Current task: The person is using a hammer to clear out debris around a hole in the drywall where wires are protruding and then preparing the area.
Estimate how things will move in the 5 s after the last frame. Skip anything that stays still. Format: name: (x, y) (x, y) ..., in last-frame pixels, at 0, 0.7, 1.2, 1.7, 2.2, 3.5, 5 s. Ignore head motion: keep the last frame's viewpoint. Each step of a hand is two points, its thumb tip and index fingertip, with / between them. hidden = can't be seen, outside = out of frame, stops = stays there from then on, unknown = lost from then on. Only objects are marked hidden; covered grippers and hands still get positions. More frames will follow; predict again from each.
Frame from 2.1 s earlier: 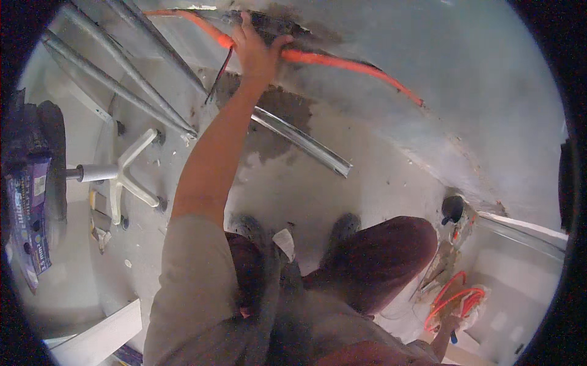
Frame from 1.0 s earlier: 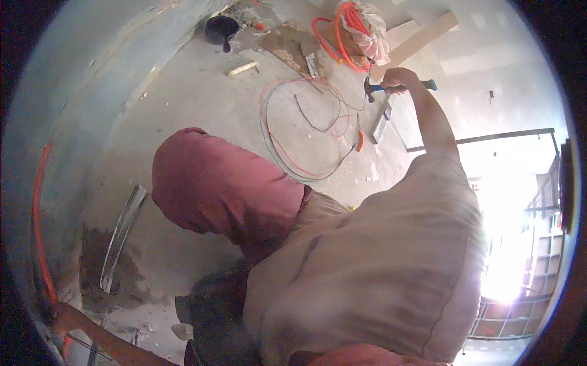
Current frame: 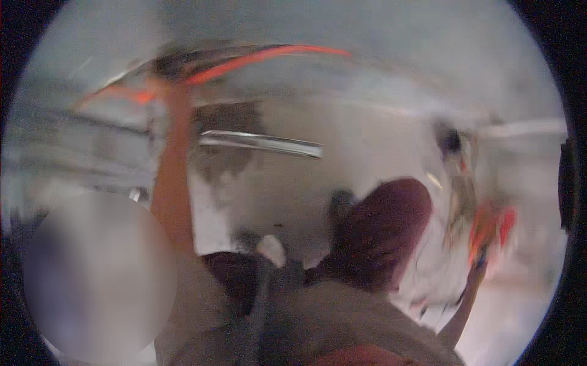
blue-handled claw hammer: (481, 261) (313, 88) (234, 67) (230, 67) (232, 63) (198, 74) (261, 79)
right hand: (472, 249)/(481, 242) (311, 96)/(303, 78) (227, 76)/(227, 62) (225, 75)/(220, 60) (226, 74)/(222, 59) (189, 86)/(187, 72) (255, 85)/(251, 73)

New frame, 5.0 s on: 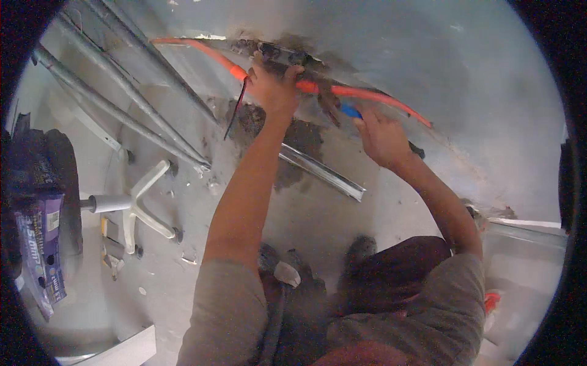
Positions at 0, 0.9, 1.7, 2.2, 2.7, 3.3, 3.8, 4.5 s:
blue-handled claw hammer: (365, 119) (362, 232) (354, 244) (346, 250) (351, 245) (352, 246) (353, 246) (356, 243)
left hand: (303, 69)/(258, 55) (267, 55)/(241, 55) (232, 183)/(230, 172) (245, 106)/(237, 107) (273, 55)/(255, 51) (261, 57)/(245, 53) stops
right hand: (357, 121)/(358, 108) (364, 237)/(364, 232) (350, 245)/(354, 238) (343, 251)/(346, 244) (348, 247)/(352, 241) (348, 251)/(353, 240) (349, 250)/(353, 240) (354, 244)/(357, 237)

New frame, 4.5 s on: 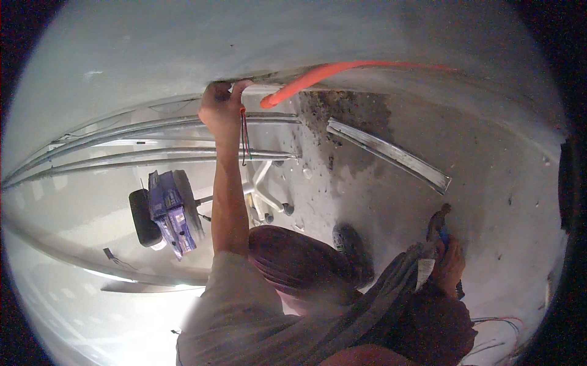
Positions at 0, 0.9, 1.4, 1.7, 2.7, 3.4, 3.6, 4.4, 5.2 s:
blue-handled claw hammer: (446, 242) (458, 232) (460, 233) (465, 231) (462, 234) stops
left hand: (242, 83)/(231, 90) (256, 73)/(236, 81) (247, 72)/(231, 79) (248, 71)/(232, 78) (231, 83)/(216, 85) (238, 75)/(217, 82) (238, 75)/(217, 82) (254, 74)/(222, 78) (259, 77)/(222, 80)
right hand: (442, 244)/(451, 235) (455, 237)/(461, 233) (458, 235)/(464, 232) (461, 236)/(470, 230) (459, 235)/(465, 232) (460, 235)/(466, 234) (462, 235)/(468, 233) (463, 233)/(469, 232) (458, 235)/(465, 232)

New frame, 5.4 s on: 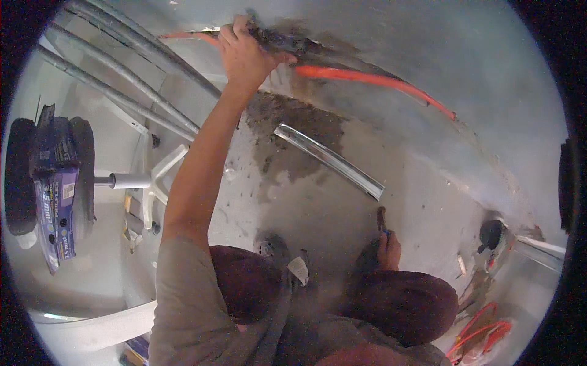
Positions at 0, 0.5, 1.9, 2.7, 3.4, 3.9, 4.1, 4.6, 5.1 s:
blue-handled claw hammer: (384, 233) (383, 231) (382, 236) (375, 239) (394, 227) (408, 205) (409, 213) (410, 225) (410, 225)
left hand: (292, 58)/(248, 20) (301, 55)/(262, 15) (287, 52)/(244, 13) (274, 51)/(234, 17) (255, 180)/(245, 165) (280, 228)/(274, 207) (279, 231)/(274, 213) (243, 194)/(237, 168) (215, 120)/(235, 73)
right hand: (383, 234)/(385, 235) (383, 235)/(385, 235) (381, 235)/(381, 234) (377, 240)/(376, 239) (391, 232)/(394, 226) (410, 213)/(412, 202) (413, 203)/(414, 195) (359, 173)/(348, 158) (358, 189)/(354, 177)

